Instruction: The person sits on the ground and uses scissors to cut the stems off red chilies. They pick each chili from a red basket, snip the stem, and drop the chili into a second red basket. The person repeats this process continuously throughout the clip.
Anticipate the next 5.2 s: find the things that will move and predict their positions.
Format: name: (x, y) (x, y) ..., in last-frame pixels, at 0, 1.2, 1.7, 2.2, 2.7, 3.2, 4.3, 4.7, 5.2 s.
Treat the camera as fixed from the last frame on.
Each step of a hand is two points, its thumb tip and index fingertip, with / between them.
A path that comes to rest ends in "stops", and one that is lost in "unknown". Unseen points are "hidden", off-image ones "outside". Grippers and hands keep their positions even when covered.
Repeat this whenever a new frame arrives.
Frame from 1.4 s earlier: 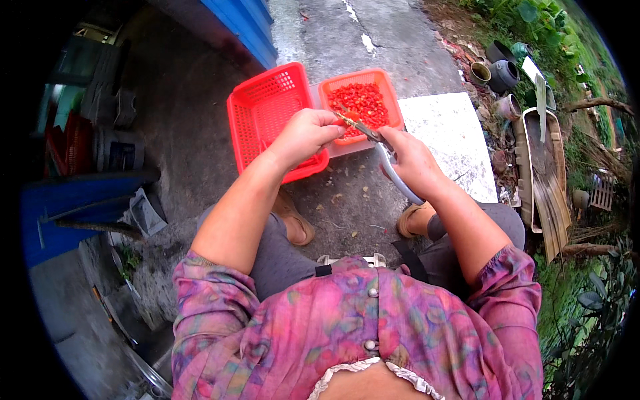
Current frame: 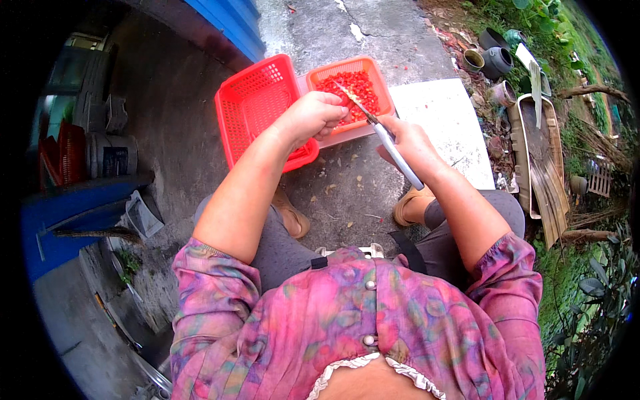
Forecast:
left hand: (347, 110)/(346, 117) (346, 111)/(347, 117) (344, 113)/(345, 117) (342, 108)/(344, 115) (341, 108)/(344, 114) (341, 110)/(349, 118) (342, 94)/(331, 113) (282, 106)/(275, 107) (275, 136)/(277, 129)
right hand: (383, 151)/(377, 127) (376, 148)/(373, 134) (375, 147)/(372, 129) (377, 149)/(374, 130) (377, 149)/(375, 132) (375, 151)/(373, 132) (375, 153)/(367, 137) (380, 147)/(378, 131) (372, 151)/(372, 134)

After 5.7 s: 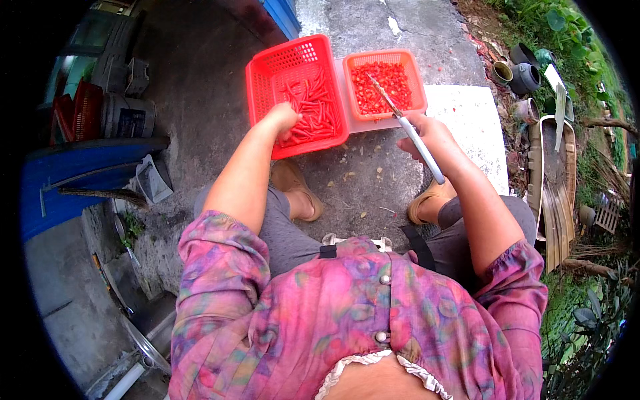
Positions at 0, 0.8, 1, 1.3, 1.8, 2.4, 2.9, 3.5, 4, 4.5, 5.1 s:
grey-handled scissors: (400, 117) (401, 118) (401, 119) (401, 119) (402, 121) (413, 96) (405, 100) (409, 111) (404, 114) stops
small bunch of red chilies: hidden hidden hidden hidden hidden (374, 120) (389, 132) (366, 98) (345, 78) hidden hidden
left hand: (302, 115)/(297, 115) (313, 123)/(304, 123) (314, 122)/(306, 123) (313, 119)/(306, 119) (305, 111)/(301, 106) (364, 135)/(365, 124) (382, 148)/(382, 138) (366, 106)/(371, 102) (338, 89)/(339, 87) (312, 130)/(305, 126) (300, 111)/(296, 109)
right hand: (403, 144)/(401, 123) (403, 144)/(404, 128) (402, 144)/(404, 128) (402, 145)/(404, 128) (405, 147)/(405, 127) (399, 122)/(409, 95) (402, 129)/(406, 97) (406, 140)/(405, 111) (398, 141)/(402, 118) (400, 139)/(404, 116) (401, 144)/(404, 121)

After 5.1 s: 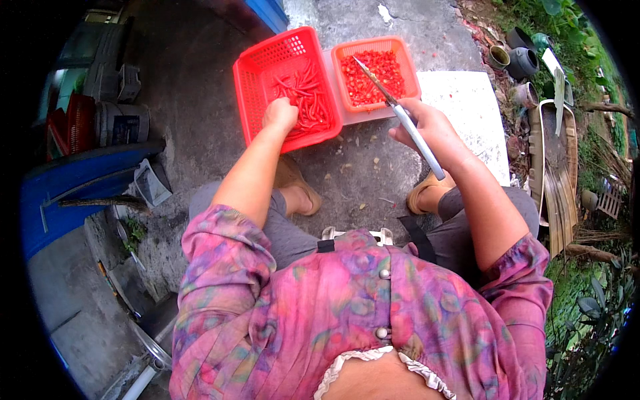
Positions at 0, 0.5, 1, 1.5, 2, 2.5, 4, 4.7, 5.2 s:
grey-handled scissors: (393, 104) (387, 106) (392, 107) (430, 85) (408, 102) (395, 110) (401, 104) (404, 100) (399, 104)
small bunch of red chilies: hidden (308, 83) (331, 85) (360, 52) (365, 74) (359, 96) (358, 82) stops
left hand: (291, 105)/(288, 103) (312, 97)/(316, 91) (334, 96)/(332, 90) (377, 66)/(375, 63) (373, 85)/(374, 84) (373, 115)/(374, 115) (359, 85)/(359, 95) (363, 83)/(364, 94) (363, 84)/(365, 93)
right hand: (394, 134)/(396, 110) (388, 139)/(385, 106) (396, 137)/(396, 97) (422, 110)/(425, 93) (407, 129)/(406, 98) (405, 138)/(398, 102) (406, 133)/(406, 117) (408, 131)/(403, 111) (407, 133)/(399, 109)

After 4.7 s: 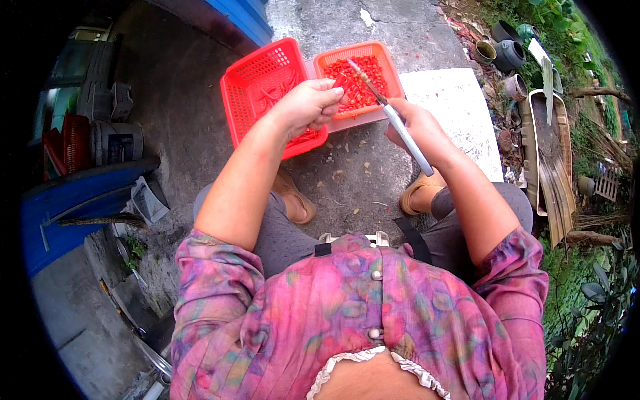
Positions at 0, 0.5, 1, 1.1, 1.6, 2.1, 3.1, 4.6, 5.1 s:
grey-handled scissors: (385, 104) (380, 108) (378, 111) (378, 109) (378, 112) (378, 112) (380, 113) stops
left hand: (344, 91)/(345, 102) (343, 91)/(346, 100) (347, 95)/(350, 105) (343, 93)/(344, 104) (351, 94)/(353, 103) (346, 94)/(352, 100) (353, 91)/(349, 107) (259, 87)/(258, 89) (270, 89)/(269, 88)

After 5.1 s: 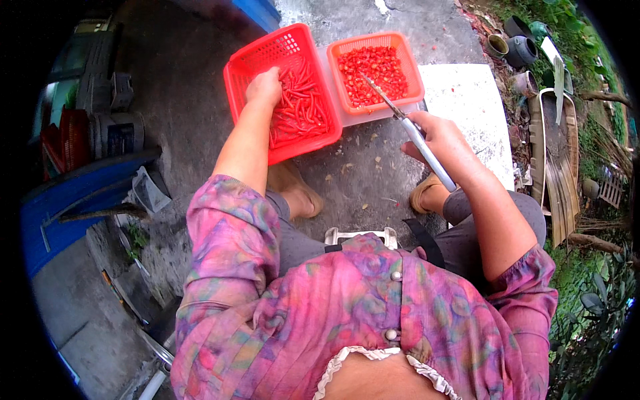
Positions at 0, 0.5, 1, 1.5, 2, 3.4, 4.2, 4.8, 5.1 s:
grey-handled scissors: (402, 117) (398, 122) (396, 123) (396, 124) (397, 123) (395, 125) (399, 128) stops
left hand: (277, 78)/(275, 77) (268, 125)/(270, 115) (268, 112)/(269, 110) (268, 130)/(270, 130) (269, 130)/(271, 128) (239, 98)/(240, 98) (296, 109)/(284, 100) (283, 92)/(292, 86) (282, 111)/(291, 108)

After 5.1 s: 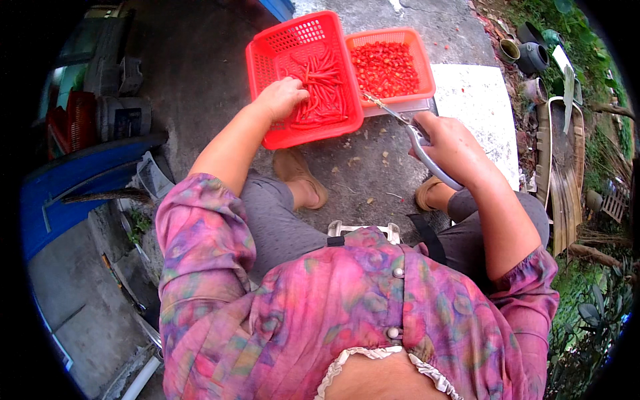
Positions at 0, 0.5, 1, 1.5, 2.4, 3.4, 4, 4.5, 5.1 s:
grey-handled scissors: (409, 125) (411, 125) (401, 111) (397, 112) (408, 107) stops
small bunch of red chilies: hidden (304, 95) (317, 71) (359, 93) (374, 79) stops
left hand: (293, 100)/(303, 98) (299, 98)/(302, 93) (314, 76)/(321, 77) (358, 103)/(366, 104) (376, 84)/(377, 93) (378, 85)/(378, 95) (377, 88)/(382, 94) (380, 84)/(380, 95) (375, 85)/(378, 93)
right hand: (417, 148)/(424, 128) (418, 149)/(426, 129) (406, 141)/(411, 121) (398, 145)/(397, 112) (413, 136)/(406, 112) stops

